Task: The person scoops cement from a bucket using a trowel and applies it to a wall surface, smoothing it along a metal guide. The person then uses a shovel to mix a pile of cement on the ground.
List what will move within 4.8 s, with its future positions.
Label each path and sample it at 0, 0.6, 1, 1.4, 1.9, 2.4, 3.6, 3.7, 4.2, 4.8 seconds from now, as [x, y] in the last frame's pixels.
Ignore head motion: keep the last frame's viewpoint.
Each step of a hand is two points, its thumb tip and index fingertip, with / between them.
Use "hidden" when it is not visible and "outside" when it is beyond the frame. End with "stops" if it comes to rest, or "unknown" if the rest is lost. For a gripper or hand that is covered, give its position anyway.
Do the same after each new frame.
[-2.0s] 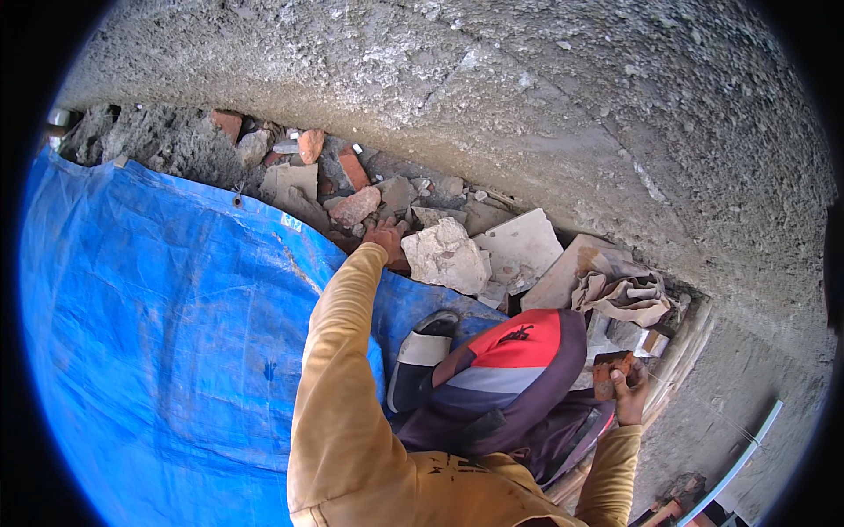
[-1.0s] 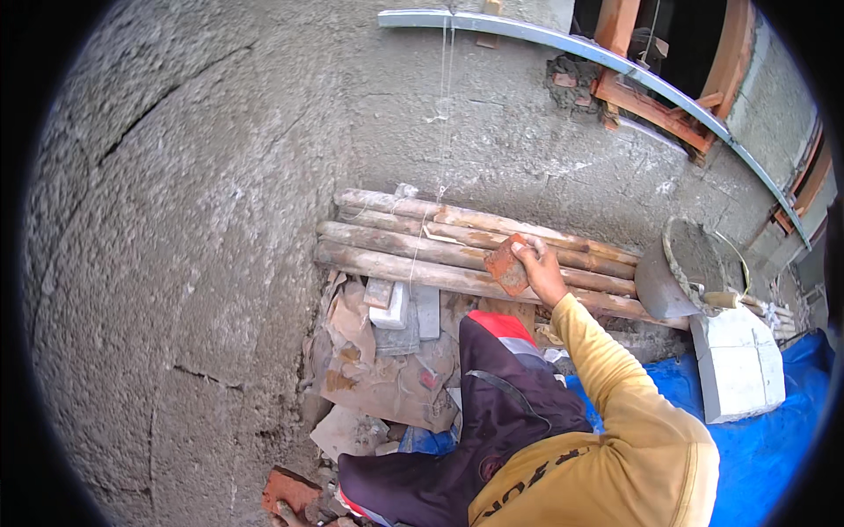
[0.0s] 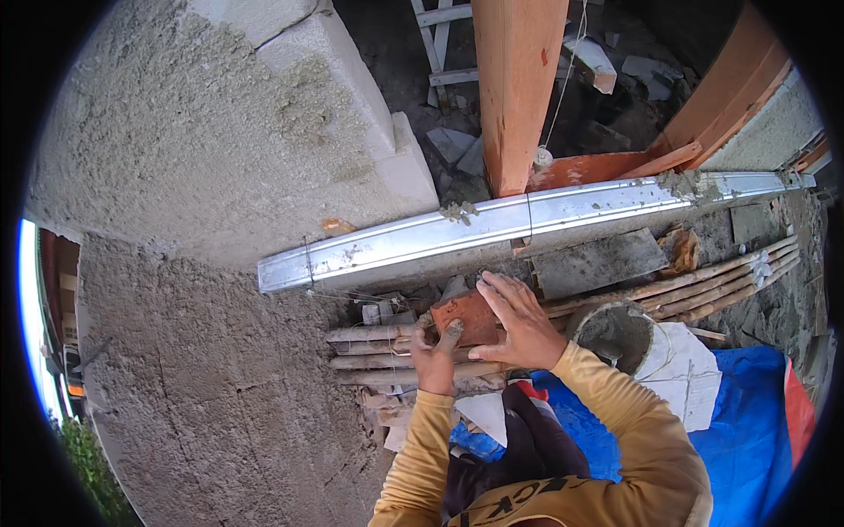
flat red brick piece: [464, 320] [473, 229] [462, 268] [459, 202] [460, 189] [457, 202] [457, 185] stops
wooden-handled trowel: [613, 361] [613, 361] [613, 361] [613, 361] [613, 361] [613, 361] [613, 361] [611, 360] [600, 356] [588, 344]
left hand: [455, 324]/[440, 312] [454, 244]/[453, 237] [440, 251]/[457, 244] [422, 269]/[439, 261] [383, 429]/[387, 427] [408, 453]/[407, 450] [413, 429]/[415, 428] [420, 411]/[422, 412] [549, 332]/[543, 325] [561, 332]/[555, 332]
right hand: [479, 346]/[485, 289] [468, 251]/[494, 203] [463, 292]/[458, 218] [484, 209]/[451, 170] [456, 179]/[454, 155] [452, 208]/[455, 177] [529, 332]/[536, 311] [580, 344]/[591, 328] [606, 366]/[615, 366] [589, 363]/[592, 364]

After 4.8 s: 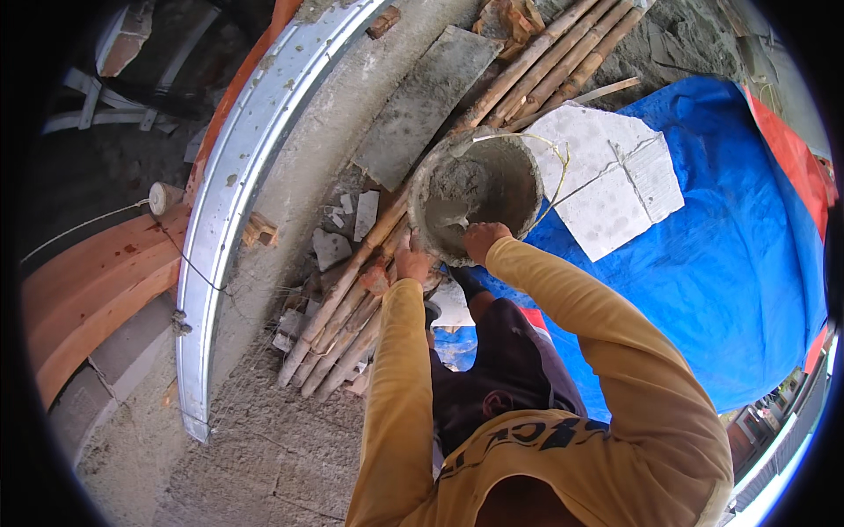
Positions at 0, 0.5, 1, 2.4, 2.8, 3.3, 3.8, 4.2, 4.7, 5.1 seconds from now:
gray cement bucket: [476, 198] [489, 196] [498, 203] [445, 221] stops
wooden-handled trowel: [456, 219] [496, 218] [524, 198] [299, 336] [184, 373] [158, 313] [164, 305] [327, 325] [451, 188] [463, 205]
left hand: [414, 234]/[413, 232] [440, 212]/[433, 208] [462, 230]/[456, 226] [347, 350]/[343, 341] [354, 420]/[355, 416] [366, 415]/[358, 410] [382, 424]/[375, 420] [348, 401]/[351, 393] [397, 265]/[384, 255] [432, 257]/[422, 245]
right hand: [473, 240]/[480, 233] [512, 228]/[515, 227] [536, 219]/[538, 219] [358, 380]/[379, 346] [199, 377]/[219, 378] [191, 348]/[206, 304] [184, 327]/[197, 292] [372, 399]/[384, 355] [461, 230]/[465, 221] [483, 235]/[491, 222]

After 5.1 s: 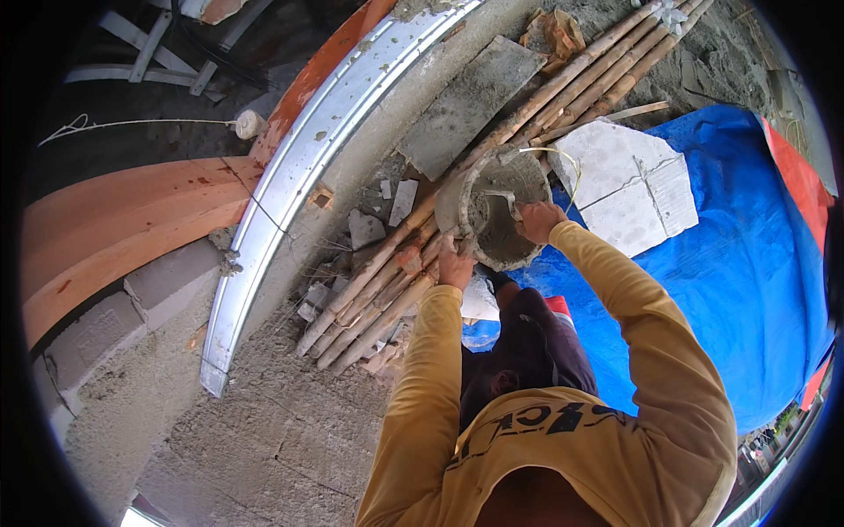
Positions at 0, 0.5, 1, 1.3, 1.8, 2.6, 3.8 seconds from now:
gray cement bucket: [496, 207] [399, 348] [369, 400] [352, 434] [323, 390] [327, 410] [275, 460]
wooden-handled trowel: [504, 199] [411, 309] [387, 289] [389, 347] [349, 383] [235, 236] [298, 383]
left hand: [472, 239]/[464, 227] [344, 356]/[353, 350] [300, 398]/[321, 385] [280, 417]/[319, 406] [285, 417]/[307, 406] [308, 428]/[325, 415] [244, 441]/[269, 447]
right hand: [519, 227]/[527, 217] [448, 325]/[437, 309] [418, 316]/[419, 299] [425, 356]/[423, 338] [392, 390]/[410, 373] [288, 282]/[278, 234] [339, 395]/[330, 378]

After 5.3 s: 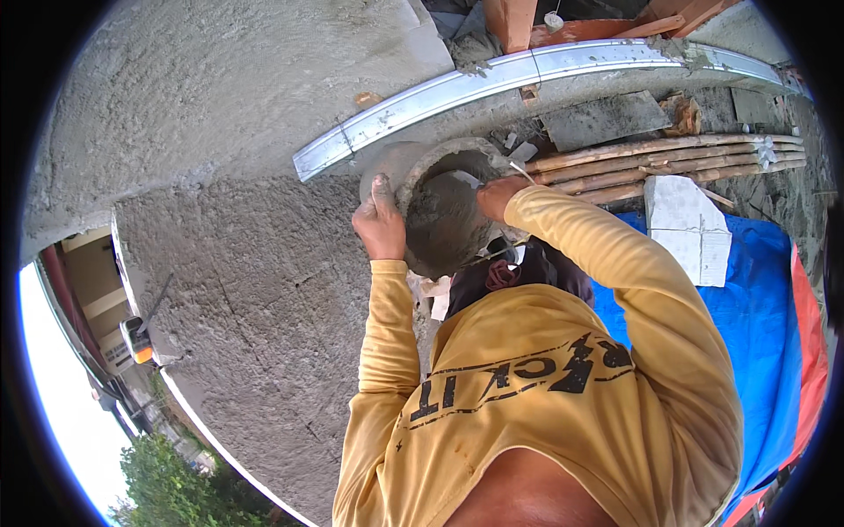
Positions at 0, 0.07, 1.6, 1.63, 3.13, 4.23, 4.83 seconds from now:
gray cement bucket: [446, 207] [446, 206] [404, 249] [405, 247] [395, 273] [397, 260] [393, 262]
wooden-handled trowel: [468, 182] [463, 197] [509, 90] [507, 84] [485, 37] [507, 36] [499, 47]
left hand: [378, 180]/[390, 211] [369, 184]/[383, 214] [350, 249]/[365, 266] [351, 249]/[366, 266] [364, 292]/[375, 293] [360, 273]/[372, 277] [355, 276]/[368, 280]
right hand: [488, 210]/[493, 204] [486, 221]/[493, 212] [531, 99]/[521, 116] [525, 90]/[516, 106] [505, 19]/[512, 15] [528, 61]/[551, 68] [514, 76]/[535, 74]

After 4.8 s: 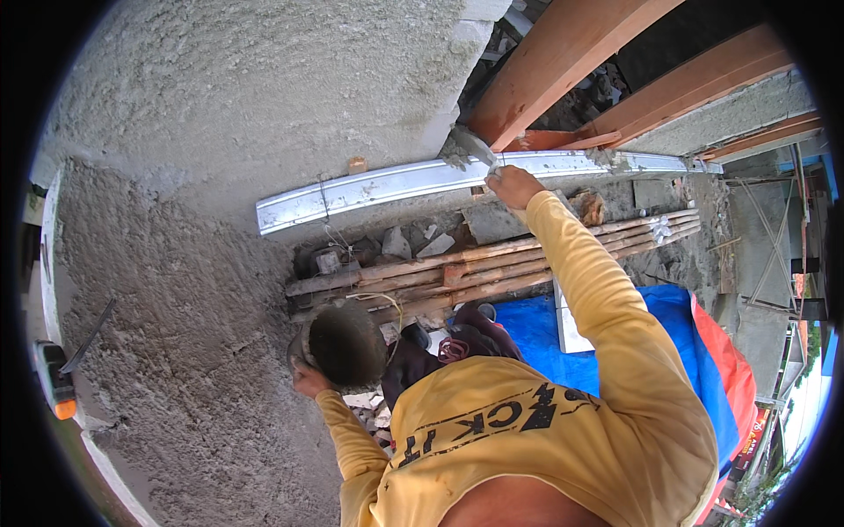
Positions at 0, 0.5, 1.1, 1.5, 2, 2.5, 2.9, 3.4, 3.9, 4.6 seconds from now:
small red brick chunk: [454, 274] [454, 274] [454, 274] [454, 274] [454, 274] [454, 274] [449, 272] [472, 256] [463, 144] [449, 140]
gray cement bucket: [344, 344] [352, 344] [358, 348] [366, 334] [508, 265] [523, 263] stops
wooden-handled trowel: [481, 152] [487, 142] [464, 137] [513, 176] [557, 288] [540, 279] [530, 271] stops
left hand: [293, 356]/[302, 362] [306, 358]/[315, 364] [311, 365]/[318, 369] [316, 346]/[322, 352] [473, 250]/[470, 263] [459, 281]/[439, 277] [457, 284]/[433, 274] [486, 269]/[451, 256] [424, 272]/[397, 267] [403, 373]/[395, 379]
right hand: [491, 179]/[502, 179] [525, 153]/[527, 139] [490, 150]/[498, 135] [555, 212]/[552, 194] [580, 313]/[578, 316] [552, 297]/[551, 300] [534, 282]/[536, 274] [490, 277]/[479, 239] [480, 157]/[462, 121] [459, 149]/[451, 118]

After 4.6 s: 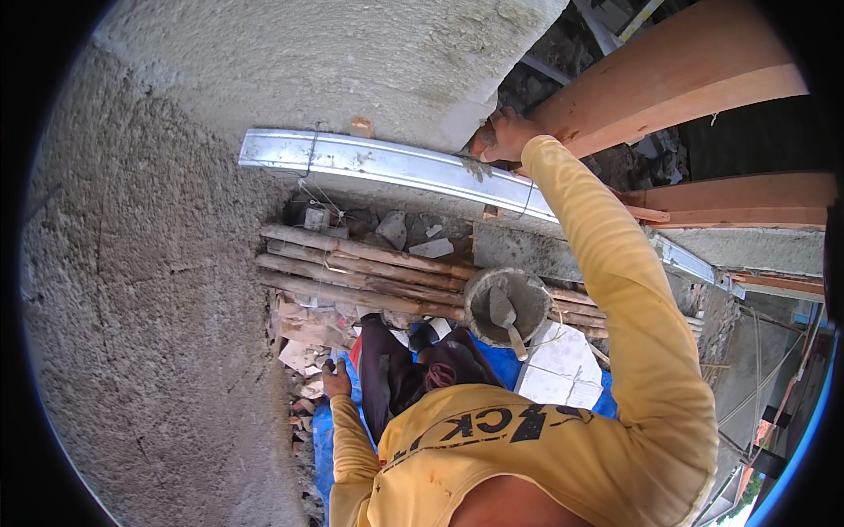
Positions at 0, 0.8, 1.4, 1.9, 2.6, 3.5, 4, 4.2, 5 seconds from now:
small red brick chunk: [483, 141] [481, 139] [505, 147] stops
gray cement bucket: [506, 306] [506, 306] [506, 306] [506, 306] [506, 306] [506, 306] [510, 307] [532, 309] [678, 368]
wooden-handled trowel: [505, 314] [505, 314] [511, 315] [502, 313] [621, 259] [589, 215] stops
left hand: [339, 360]/[329, 362] [330, 374]/[325, 376] [324, 399]/[310, 397] [309, 391]/[295, 385] [338, 380]/[329, 377] [325, 406]/[320, 399] [309, 389]/[298, 386] [298, 370]/[285, 367] [374, 244]/[363, 242]
right hand: [491, 156]/[497, 119] [484, 154]/[491, 125] [521, 339]/[535, 334] [500, 341]/[510, 346] [645, 313]/[637, 303] [644, 229]/[626, 225] [529, 321]/[527, 325] [536, 320]/[528, 329] [666, 390]/[652, 393]

